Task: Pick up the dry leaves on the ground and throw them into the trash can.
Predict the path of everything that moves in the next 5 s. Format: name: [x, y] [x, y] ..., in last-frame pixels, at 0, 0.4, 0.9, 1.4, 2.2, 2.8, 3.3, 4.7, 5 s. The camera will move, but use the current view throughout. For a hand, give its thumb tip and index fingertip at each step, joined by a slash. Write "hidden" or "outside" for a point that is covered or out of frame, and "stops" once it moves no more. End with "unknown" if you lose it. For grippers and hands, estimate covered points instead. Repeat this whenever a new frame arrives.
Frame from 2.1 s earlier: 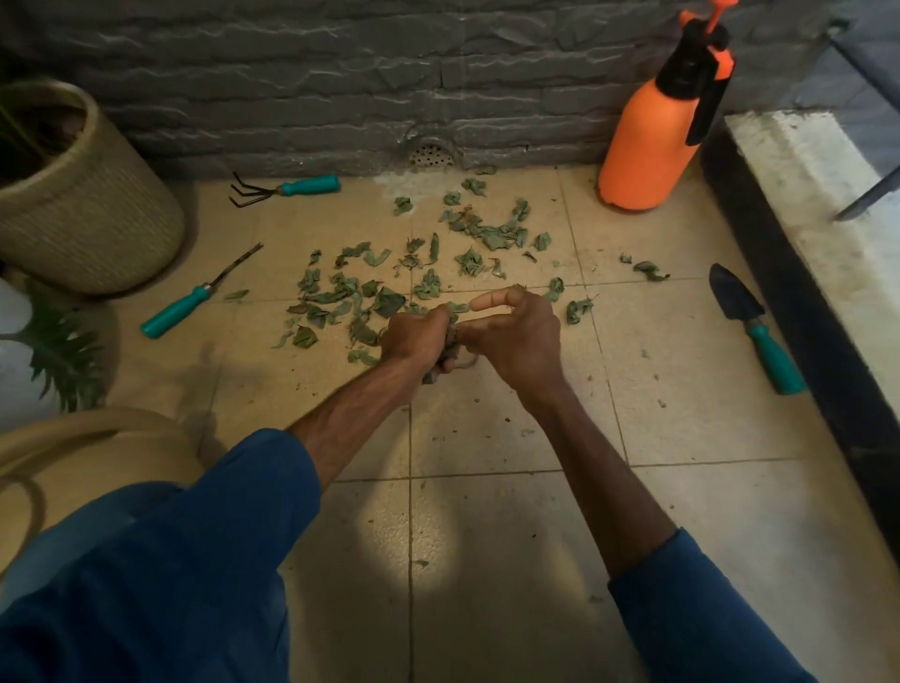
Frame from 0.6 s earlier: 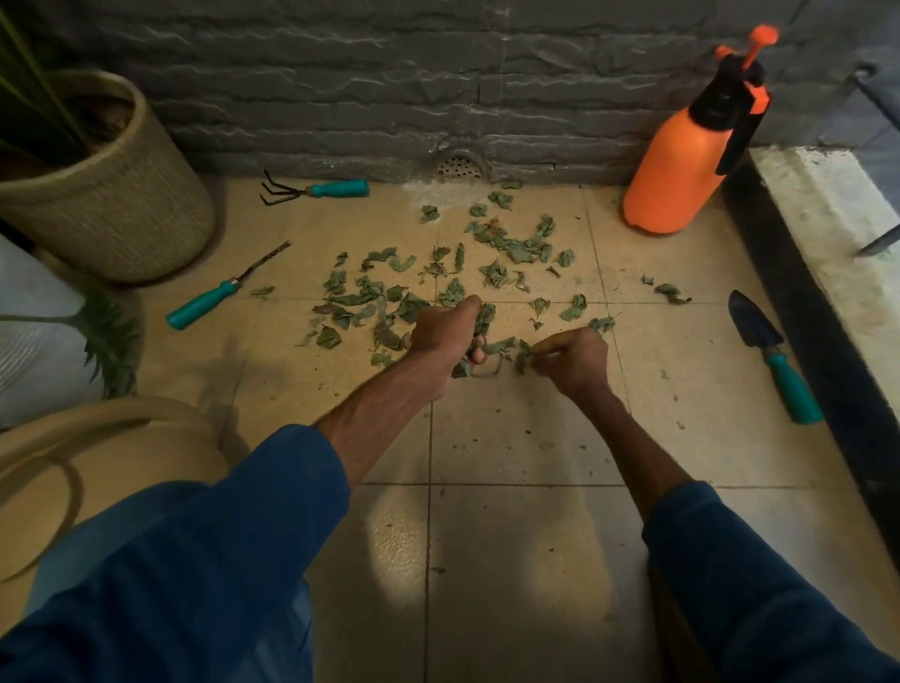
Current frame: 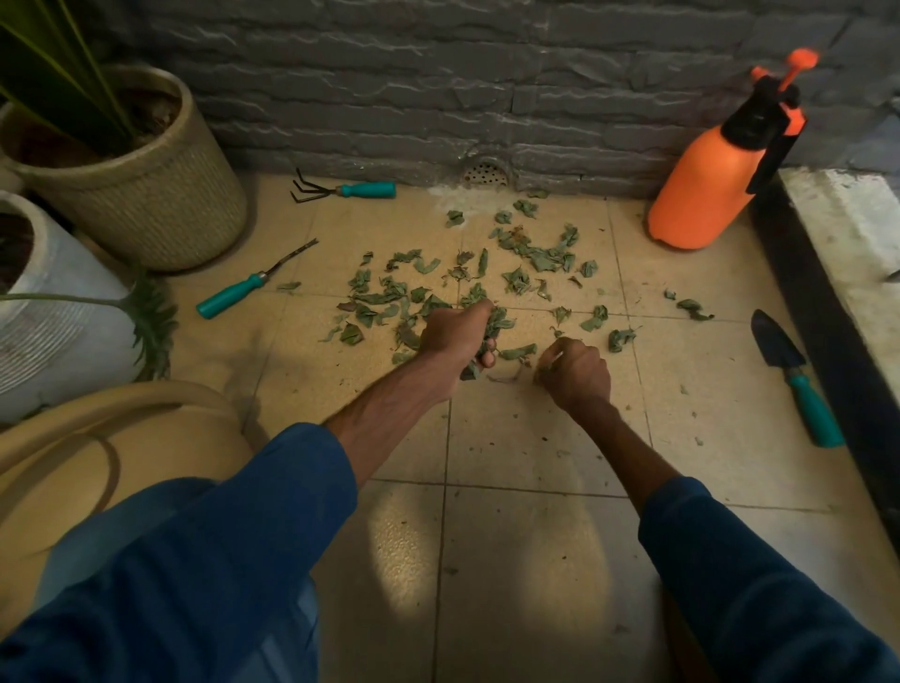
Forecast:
bunch of dry green leaves: [488, 332] [486, 330] [483, 329] [483, 331] [432, 299] [370, 277] [347, 273] [335, 277] [349, 277]
small bunch of dry leaves: [543, 366] [515, 359] [516, 370] [500, 429] [489, 438] [379, 441] [366, 454] [400, 367] [418, 378]
left hand: [485, 306]/[494, 328] [483, 302]/[490, 326] [480, 301]/[488, 321] [481, 303]/[489, 322] [434, 270]/[443, 289] [365, 247]/[379, 266] [338, 244]/[357, 262] [320, 245]/[338, 268] [340, 250]/[360, 271]
right hand: [542, 372]/[546, 362] [519, 368]/[517, 359] [523, 378]/[523, 361] [511, 431]/[499, 422] [502, 438]/[495, 436] [399, 444]/[390, 436] [384, 461]/[367, 449] [410, 370]/[402, 360] [432, 378]/[417, 363]

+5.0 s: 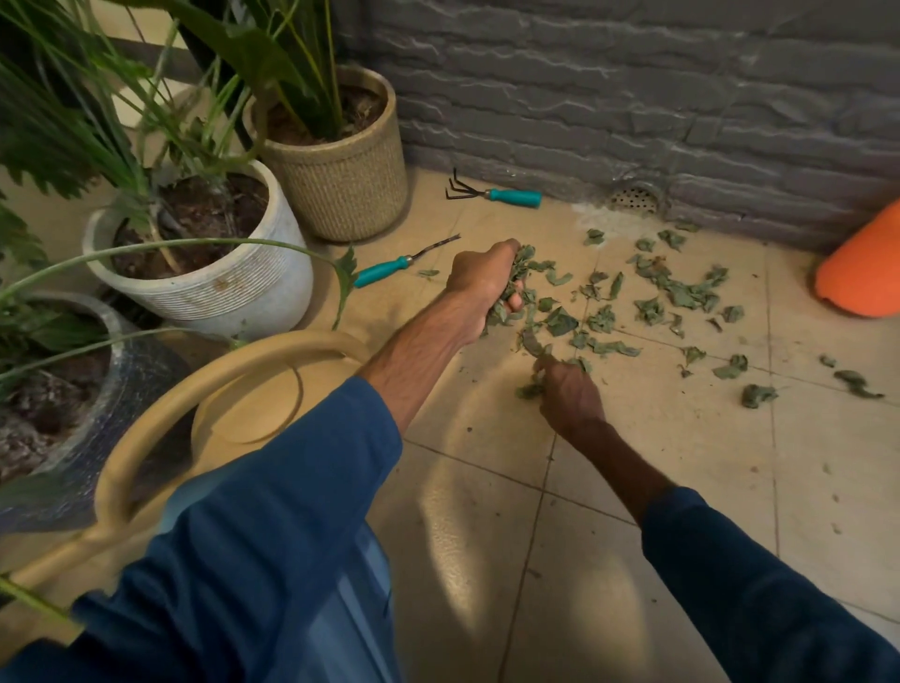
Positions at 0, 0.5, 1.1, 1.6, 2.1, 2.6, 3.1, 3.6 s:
bunch of dry green leaves: [513, 276] [526, 285] [550, 280] hidden hidden hidden hidden hidden
small bunch of dry leaves: [536, 383] [569, 378] [600, 341] [721, 14] hidden hidden hidden hidden
left hand: [513, 251]/[522, 272] [529, 261]/[538, 281] [551, 254]/[564, 274] unknown
right hand: [550, 387]/[537, 369] [576, 381]/[578, 368] [607, 350]/[603, 340] [740, 29]/[720, 36] unknown

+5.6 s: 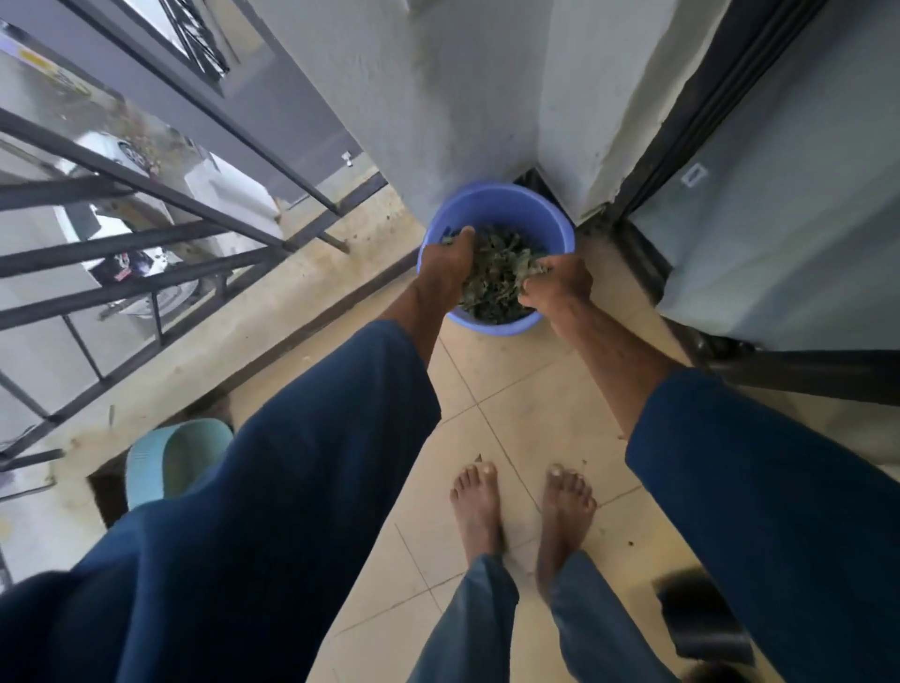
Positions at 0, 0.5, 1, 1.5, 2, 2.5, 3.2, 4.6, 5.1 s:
right hand: [521, 287]/[530, 274] [536, 262]/[545, 254] [562, 326]/[568, 329] [760, 594]/[724, 555] unknown

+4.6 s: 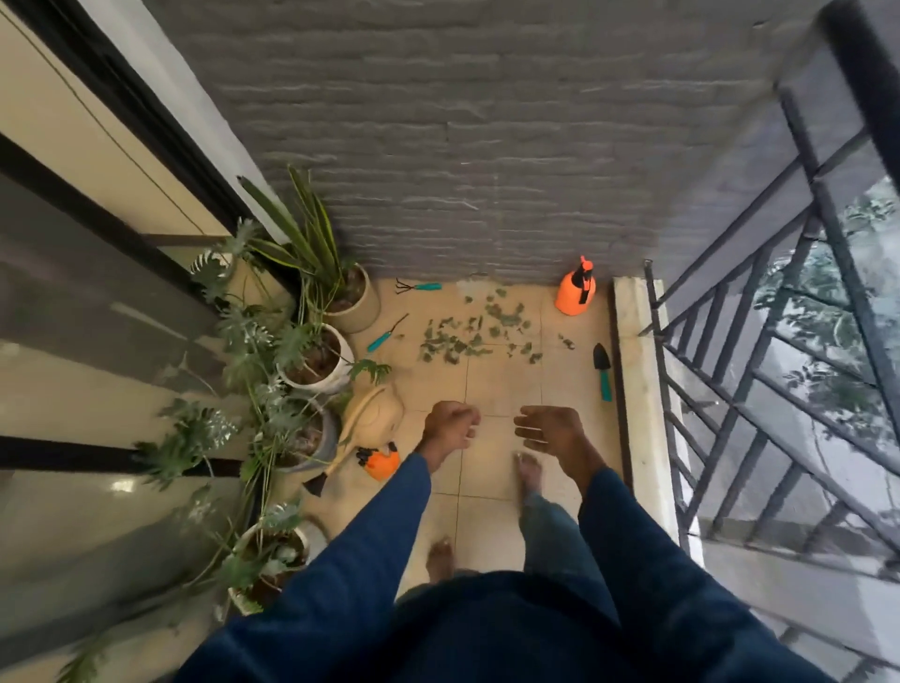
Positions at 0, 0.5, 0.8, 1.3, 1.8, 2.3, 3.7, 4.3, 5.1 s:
handful of crumpled dry leaves: [534, 358] [534, 358] [534, 358] [534, 358] [534, 357] [536, 354] [508, 344] stops
left hand: [474, 416]/[479, 423] [504, 332]/[511, 335] [518, 304]/[522, 309] [520, 331]/[522, 335] [527, 353]/[529, 356] [520, 342]/[518, 349] [508, 335]/[512, 343] [511, 332]/[519, 338] [516, 333]/[523, 342]
right hand: [531, 418]/[519, 418] [550, 327]/[542, 331] [556, 332]/[549, 332] [540, 347]/[538, 345] [532, 358]/[536, 352] [532, 356]/[535, 352] [525, 349]/[522, 348] [512, 339]/[511, 336] [565, 345]/[565, 343]

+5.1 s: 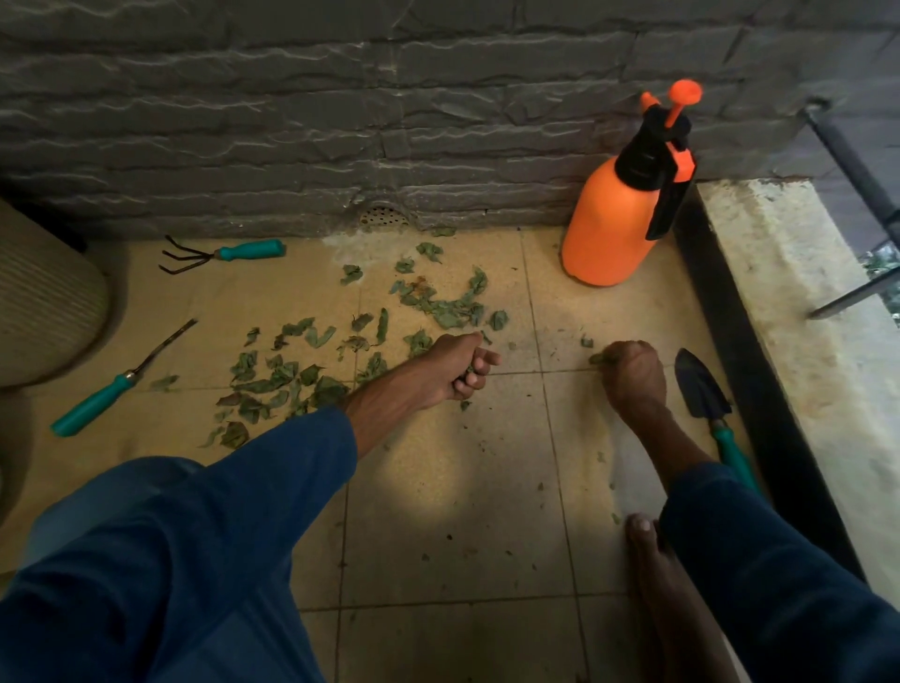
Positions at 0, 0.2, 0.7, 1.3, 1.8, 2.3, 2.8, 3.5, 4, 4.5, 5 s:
handful of crumpled dry leaves: [468, 375] [472, 371] [471, 371] [454, 356] [435, 340] [419, 345] [415, 354] [421, 361] [373, 324] [347, 322] [349, 326]
curled dry leaf: [599, 359] [593, 360] [572, 347] [469, 340] hidden hidden hidden hidden hidden hidden hidden
long dry green leaf: [389, 402] [389, 402] [389, 402] [389, 402] [389, 402] [389, 402] [389, 402] [389, 402] [389, 402] [371, 393] [402, 379]
left hand: [476, 340]/[498, 364] [481, 338]/[501, 361] [481, 338]/[499, 365] [451, 332]/[475, 343] [431, 323]/[444, 333] [418, 322]/[424, 342] [422, 324]/[423, 351] [418, 300]/[440, 349] [373, 302]/[376, 320] [337, 298]/[350, 310] [339, 304]/[353, 317]
right hand: [607, 361]/[606, 356] [600, 362]/[599, 356] [583, 346]/[581, 340] [471, 335]/[480, 322] [445, 332]/[440, 324] [463, 401]/[464, 371] [465, 395]/[463, 397] [424, 344]/[424, 329] [402, 316]/[388, 312] [352, 403]/[384, 382] [403, 390]/[396, 383]

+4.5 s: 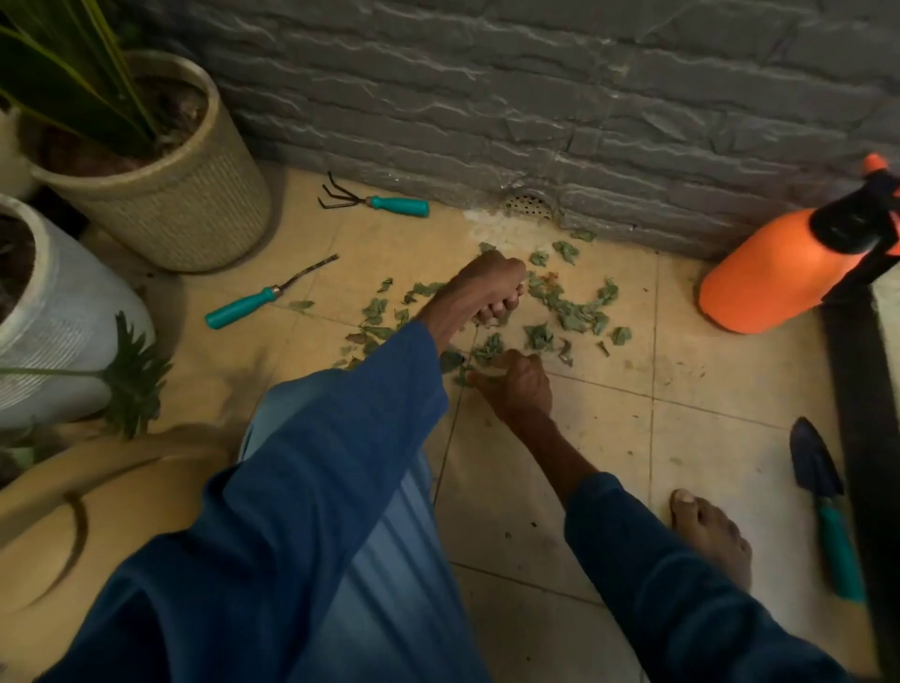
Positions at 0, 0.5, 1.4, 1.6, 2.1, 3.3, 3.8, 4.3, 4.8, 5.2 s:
handful of crumpled dry leaves: [502, 300] [498, 304] [501, 313] [481, 312] [410, 311] [392, 312] [397, 311] [388, 314] stops
long dry green leaf: [485, 370] [521, 366] [517, 307] hidden hidden hidden hidden hidden hidden hidden
small clump of dry leaves: hidden hidden hidden hidden [469, 376] [441, 364] [430, 403] [432, 421] [417, 402] [428, 411]
left hand: [507, 277]/[520, 291] [502, 281]/[513, 297] [509, 297]/[525, 312] [484, 296]/[498, 311] [413, 291]/[427, 307] [398, 289]/[411, 309] [403, 293]/[418, 310] [394, 296]/[408, 316] stops
right hand: [472, 375]/[501, 364] [524, 377]/[519, 369] [518, 292]/[520, 287] [514, 309]/[503, 296] [471, 380]/[469, 378] [458, 361]/[452, 351] [441, 397]/[434, 391] [448, 409]/[439, 400] [431, 393]/[415, 392] [434, 397]/[422, 394]

